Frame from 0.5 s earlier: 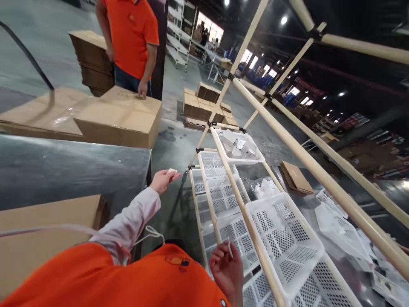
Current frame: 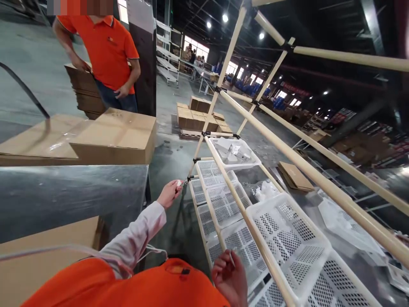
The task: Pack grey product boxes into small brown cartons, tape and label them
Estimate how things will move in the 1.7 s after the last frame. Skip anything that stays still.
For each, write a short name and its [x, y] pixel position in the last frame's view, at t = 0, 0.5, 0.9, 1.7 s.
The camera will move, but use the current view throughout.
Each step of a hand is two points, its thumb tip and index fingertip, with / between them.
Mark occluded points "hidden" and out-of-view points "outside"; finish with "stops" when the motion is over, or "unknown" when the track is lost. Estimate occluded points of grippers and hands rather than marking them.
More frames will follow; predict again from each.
small white paper wad: [180, 183] [192, 193] [204, 202] [211, 214]
thin white paper strip: [231, 258] [231, 262] [234, 267] [236, 268]
right hand: [231, 249]/[230, 253] [230, 253]/[230, 257] [233, 258]/[231, 260] [235, 260]/[232, 262]

